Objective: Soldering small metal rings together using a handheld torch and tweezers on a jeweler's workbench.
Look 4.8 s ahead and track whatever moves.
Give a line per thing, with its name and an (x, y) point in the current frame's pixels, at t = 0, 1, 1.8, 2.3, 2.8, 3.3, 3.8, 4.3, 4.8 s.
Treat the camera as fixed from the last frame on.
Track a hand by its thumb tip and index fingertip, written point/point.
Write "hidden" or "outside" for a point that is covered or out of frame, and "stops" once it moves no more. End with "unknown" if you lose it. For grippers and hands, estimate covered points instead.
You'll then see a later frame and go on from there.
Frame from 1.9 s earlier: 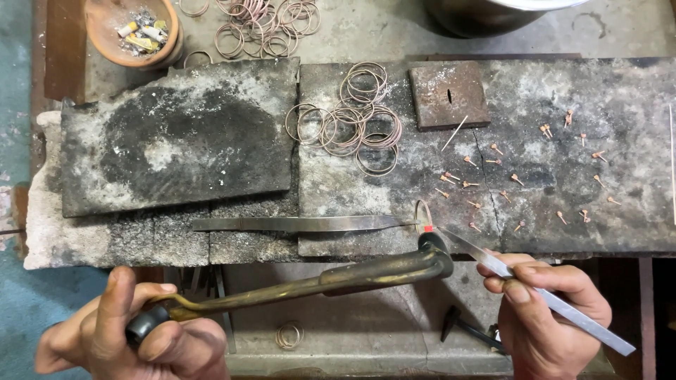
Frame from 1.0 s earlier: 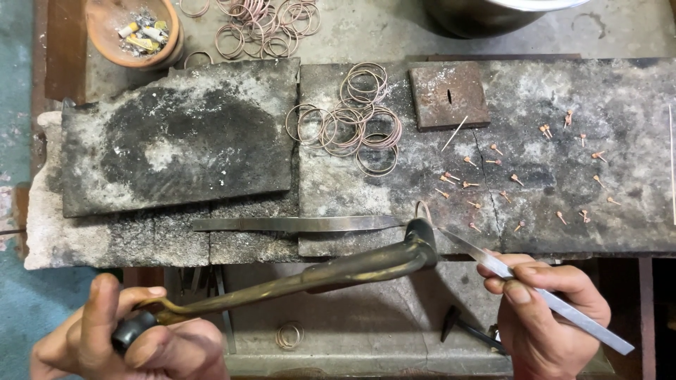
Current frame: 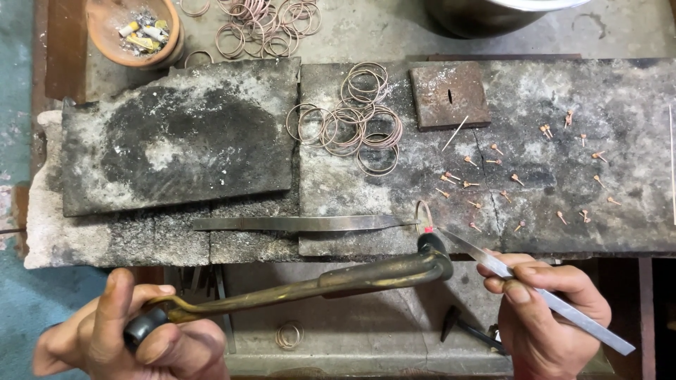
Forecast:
brass gas torch: (299, 288) (300, 288) (275, 282) (263, 263) (241, 106) (423, 131) (418, 126) (413, 138) (418, 134)
straight steel tweezers: (539, 292) (537, 291) (536, 290) (547, 289) (525, 297) (526, 306) (470, 332) (528, 353) (526, 277)
left hand: (162, 322)/(165, 318) (165, 321)/(172, 312) (119, 358)/(75, 290) (126, 323)/(64, 275) (206, 222)/(152, 192) (327, 248)/(320, 208) (328, 238)/(318, 214) stops
right hand: (511, 293)/(526, 278) (511, 292)/(524, 277) (510, 291)/(523, 276) (542, 287)/(541, 267) (479, 279)/(502, 264) (475, 272)/(487, 265) (448, 295)/(462, 295) (495, 311)/(502, 306) (492, 257)/(486, 248)

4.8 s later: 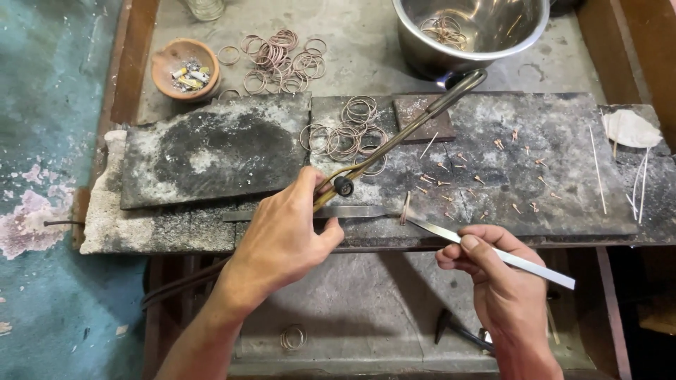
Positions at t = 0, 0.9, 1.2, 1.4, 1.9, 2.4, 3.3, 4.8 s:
brass gas torch: (399, 138) (401, 132) (405, 143) (403, 141) (393, 122) (290, 190) (314, 249) (317, 240)
straight steel tweezers: (491, 252) (494, 252) (494, 250) (495, 248) (512, 257) (499, 295) (456, 300) (502, 249)
left hand: (336, 219)/(328, 199) (346, 219)/(326, 193) (341, 222)/(330, 198) (339, 221)/(328, 195) (350, 219)/(317, 195) (232, 255)/(205, 236) (218, 291)/(184, 255) (214, 282)/(190, 236)
right hand: (464, 238)/(460, 233) (470, 239)/(464, 235) (468, 236)/(462, 234) (469, 234)/(463, 232) (489, 241)/(479, 233) (475, 279)/(494, 263) (445, 293)/(451, 282) (488, 254)/(496, 240)

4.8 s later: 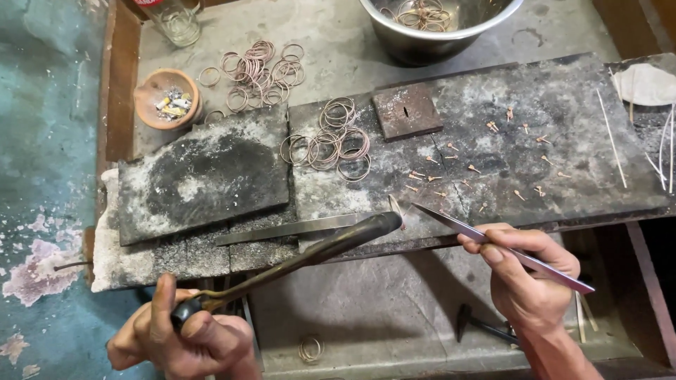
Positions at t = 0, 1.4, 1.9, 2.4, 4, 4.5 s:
brass gas torch: (296, 263) (293, 262) (294, 262) (280, 253) (251, 255) (257, 256)
straight steel tweezers: (502, 247) (497, 248) (497, 247) (507, 246) (593, 253) (527, 235)
left hand: (185, 325)/(164, 277) (187, 321)/(162, 273) (189, 322)/(163, 274) (178, 317)/(151, 275) (173, 324)/(174, 321) (193, 318)/(134, 290)
right hand: (487, 254)/(494, 238) (482, 256)/(490, 241) (483, 259)/(490, 241) (490, 248)/(498, 232) (551, 234)/(564, 225) (484, 231)/(491, 217)

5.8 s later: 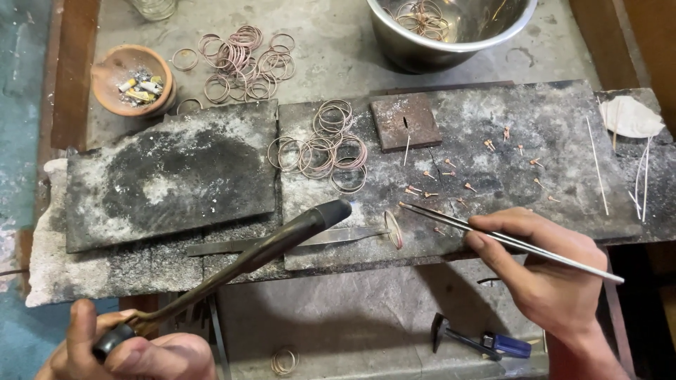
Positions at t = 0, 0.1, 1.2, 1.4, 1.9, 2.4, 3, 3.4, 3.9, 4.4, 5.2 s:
brass gas torch: (235, 268) (234, 269) (237, 269) (237, 272) (237, 271) (253, 281) (255, 277) (283, 292) (277, 292) (281, 292) (275, 295)
straight steel tweezers: (512, 243) (512, 240) (483, 292) (475, 292) (491, 290) (520, 268) (518, 274) (493, 289) (496, 284) (496, 278) (492, 276)
small copper pin: (402, 205) (402, 205) (399, 233) (395, 231) (402, 230) (415, 229) (406, 227) (408, 236) stops
left hand: (149, 358)/(102, 319) (144, 357)/(94, 313) (115, 353)/(80, 301) (115, 360)/(77, 303) (115, 357)/(81, 300) (128, 359)/(95, 305) (131, 344)/(98, 297) (150, 352)/(125, 302) (148, 354)/(117, 301) (150, 348)/(124, 301) (154, 349)/(120, 307)
right hand: (472, 237)/(477, 222) (473, 236)/(477, 222) (476, 282)/(473, 272) (466, 279)/(463, 270) (478, 284)/(479, 269) (501, 271)/(508, 249) (485, 262)/(493, 254) (478, 285)/(491, 279) (481, 283)/(488, 272) (478, 277)/(487, 266) (475, 276)/(483, 262)

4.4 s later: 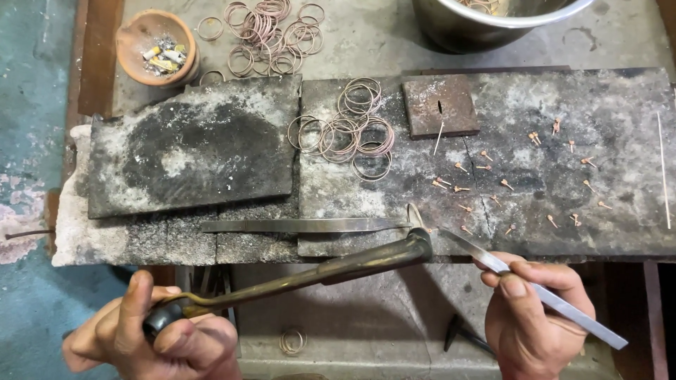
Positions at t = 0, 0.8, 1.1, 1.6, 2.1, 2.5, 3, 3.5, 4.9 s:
brass gas torch: (298, 280) (292, 282) (290, 282) (293, 286) (294, 286) (299, 289) stops
left hand: (164, 326)/(142, 275) (169, 325)/(138, 279) (168, 341)/(158, 304) (183, 345)/(169, 326) (187, 348)/(169, 334) (185, 345)/(176, 324) (161, 336)/(133, 281) (173, 344)/(148, 297) (166, 341)/(131, 286)

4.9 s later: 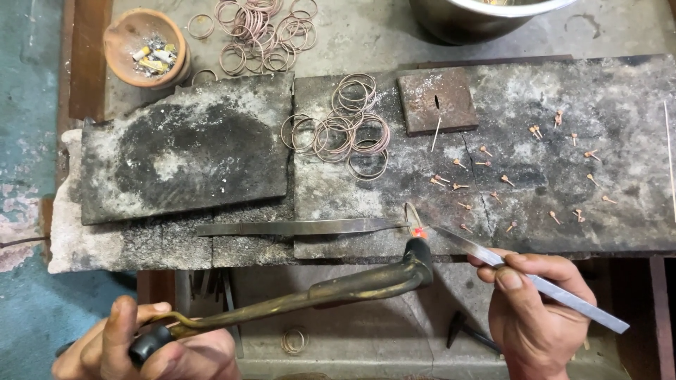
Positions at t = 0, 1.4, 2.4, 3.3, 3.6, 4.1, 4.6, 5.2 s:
brass gas torch: (295, 300) (274, 288) (301, 295) (304, 291) (305, 291) (304, 291) (304, 291) (276, 272)
left hand: (154, 354)/(116, 297) (140, 357)/(97, 299) (162, 345)/(121, 298) (186, 349)/(172, 332) (186, 350)/(172, 336) (176, 350)/(155, 320) (188, 348)/(175, 332) (145, 341)/(116, 284)
right hand: (506, 278)/(520, 264) (509, 279)/(520, 263) (514, 277)/(523, 261) (514, 278)/(523, 261) (514, 278)/(524, 262) (513, 278)/(523, 262) (515, 279)/(525, 263) (529, 272)/(521, 255)

